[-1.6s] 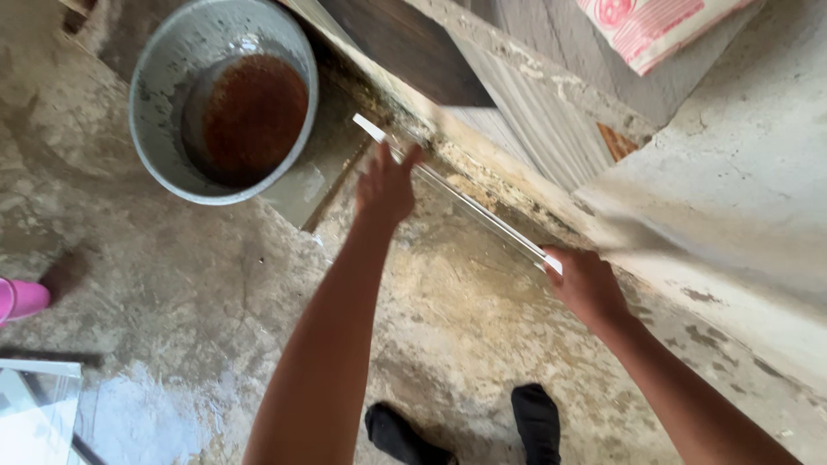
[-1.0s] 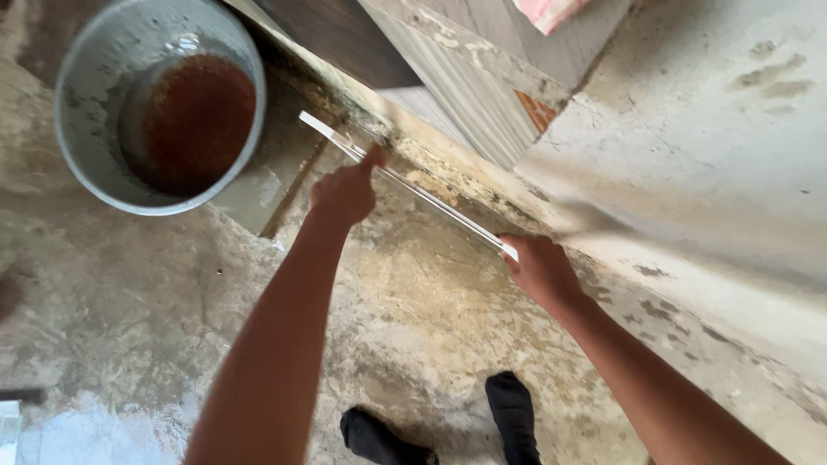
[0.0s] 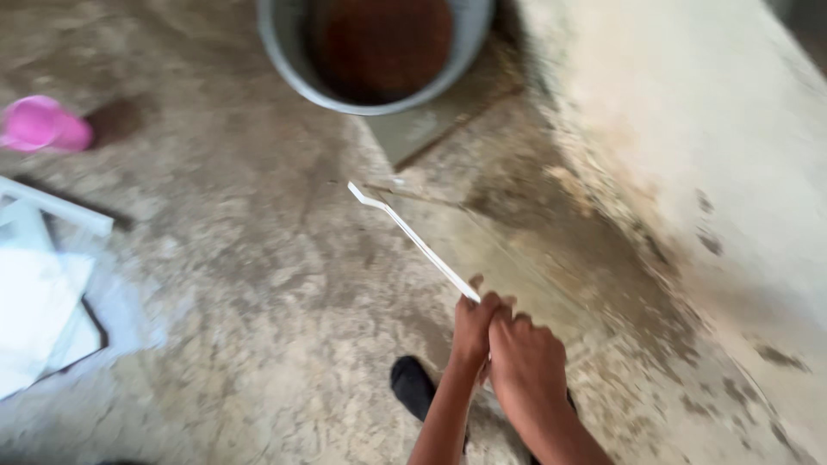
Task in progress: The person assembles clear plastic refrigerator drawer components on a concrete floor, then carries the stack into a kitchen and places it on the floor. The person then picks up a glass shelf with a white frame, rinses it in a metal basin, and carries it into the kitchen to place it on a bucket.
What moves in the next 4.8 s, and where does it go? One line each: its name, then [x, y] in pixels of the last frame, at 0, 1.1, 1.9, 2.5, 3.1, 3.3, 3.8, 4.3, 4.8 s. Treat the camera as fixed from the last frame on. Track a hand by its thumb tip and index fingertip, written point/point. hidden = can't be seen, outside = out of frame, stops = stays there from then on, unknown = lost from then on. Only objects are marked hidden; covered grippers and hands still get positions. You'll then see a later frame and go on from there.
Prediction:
white-framed glass shelf with wavy lines: [446, 258] [231, 124] [232, 99] [245, 89] [234, 102] stops
left hand: [498, 291]/[494, 277] [270, 144]/[253, 141] [261, 122]/[235, 116] [248, 88]/[251, 96] [232, 104]/[244, 110] [240, 105]/[235, 111] [239, 117]/[232, 116] stops
right hand: [502, 355]/[511, 329] [410, 64]/[426, 61] [251, 78]/[251, 106] [353, 82]/[349, 102] [386, 62]/[407, 58] [308, 69]/[307, 92] [365, 40]/[387, 39] [223, 81]/[218, 86] [398, 62]/[399, 76]

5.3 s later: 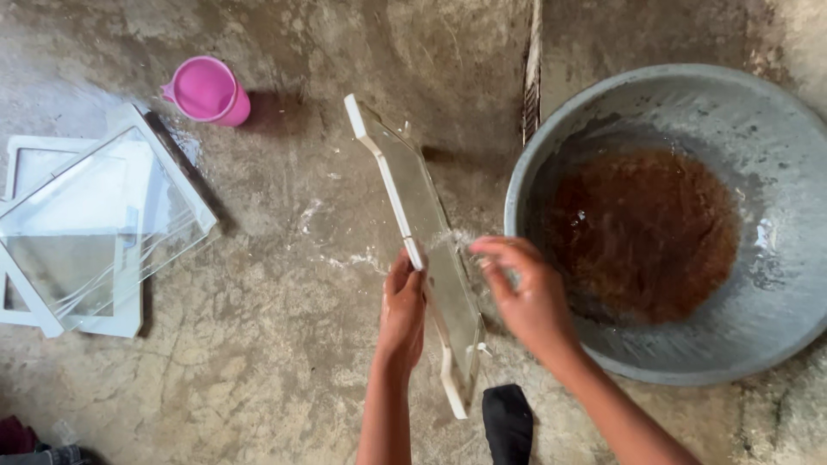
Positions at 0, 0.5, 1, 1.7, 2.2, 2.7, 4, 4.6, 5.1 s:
white-framed glass shelf with wavy lines: [421, 245] [415, 240] [441, 236] [413, 247] [339, 394] outside hidden hidden hidden
left hand: [419, 268]/[417, 250] [392, 256]/[405, 248] [455, 287]/[454, 287] [430, 275]/[427, 287] [331, 413]/[336, 412] unknown
right hand: [485, 265]/[475, 251] [556, 246]/[550, 267] [512, 297]/[501, 285] [529, 304]/[519, 300] [505, 378]/[508, 342] unknown

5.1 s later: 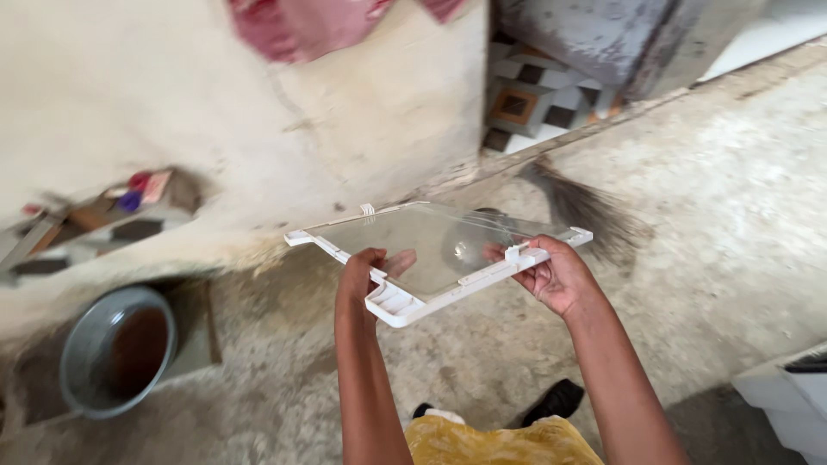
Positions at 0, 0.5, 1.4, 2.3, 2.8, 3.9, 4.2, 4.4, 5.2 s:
white-framed glass shelf with wavy lines: [435, 249] [601, 204] outside outside outside outside outside outside outside
left hand: [381, 250]/[380, 257] [562, 189]/[572, 196] outside outside outside outside outside outside outside
right hand: [529, 242]/[516, 243] [737, 201]/[728, 203] outside outside outside outside outside outside outside

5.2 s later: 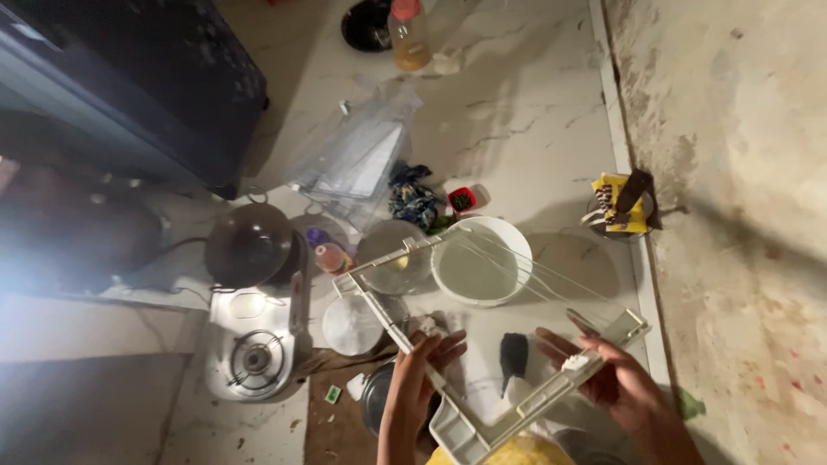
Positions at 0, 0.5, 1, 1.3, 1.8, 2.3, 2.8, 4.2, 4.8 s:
white-framed glass shelf with wavy lines: [481, 329] [479, 270] [476, 262] [469, 265] [468, 261] [479, 259] stops
left hand: [433, 338]/[440, 336] [454, 280]/[460, 283] [462, 289]/[460, 298] [462, 294]/[459, 307] [457, 306]/[454, 315] [450, 288]/[426, 280] [429, 261]/[395, 218] outside outside
right hand: [582, 338]/[562, 314] [544, 289]/[534, 281] [536, 287]/[532, 279] [537, 298]/[541, 300] [538, 303]/[541, 304] [542, 276]/[560, 268] [513, 247]/[554, 194] outside outside

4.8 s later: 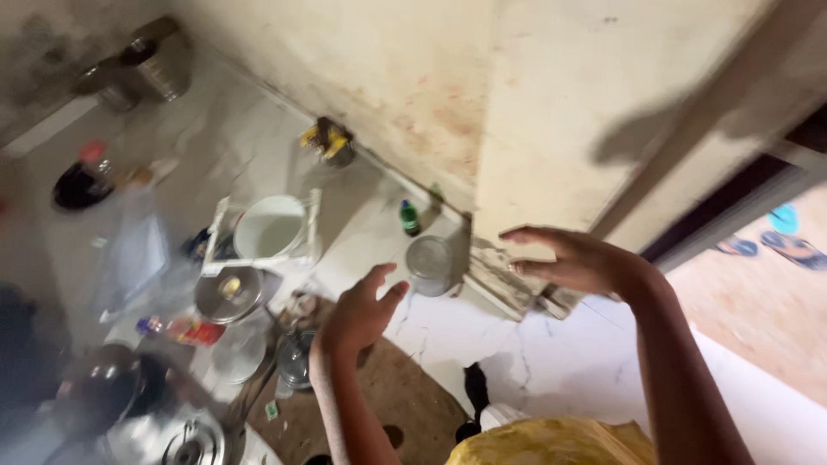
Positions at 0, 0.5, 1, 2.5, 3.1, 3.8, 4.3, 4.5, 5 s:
left hand: [404, 282]/[391, 264] [717, 293]/[700, 271] outside outside outside outside unknown
right hand: [516, 269]/[510, 239] outside outside outside outside unknown

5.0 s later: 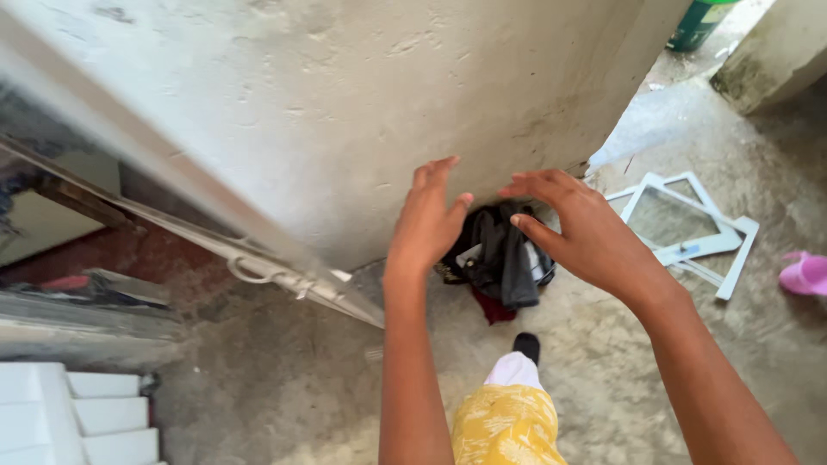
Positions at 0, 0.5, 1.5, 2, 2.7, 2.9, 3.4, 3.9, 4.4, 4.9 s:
white-framed glass shelf with wavy lines: [682, 232] [682, 232] [682, 232] [682, 232] [685, 231] [690, 231] [683, 224] [665, 222] [667, 222] [668, 229]
left hand: [467, 195]/[452, 154] [520, 150]/[499, 125] [627, 261]/[618, 257] [625, 273]/[609, 260] [617, 244]/[602, 231] [620, 251]/[604, 240] [633, 270]/[616, 265] [633, 278]/[616, 276] [630, 251]/[612, 255] [628, 253]/[615, 259]
right hand: [515, 221]/[508, 190] [606, 138]/[589, 120] [697, 248]/[689, 242] [739, 279]/[758, 282] [746, 268]/[741, 275] [755, 263]/[754, 269] [746, 232]/[747, 237] [723, 224]/[723, 222] [718, 227]/[739, 224] [718, 237]/[733, 242]

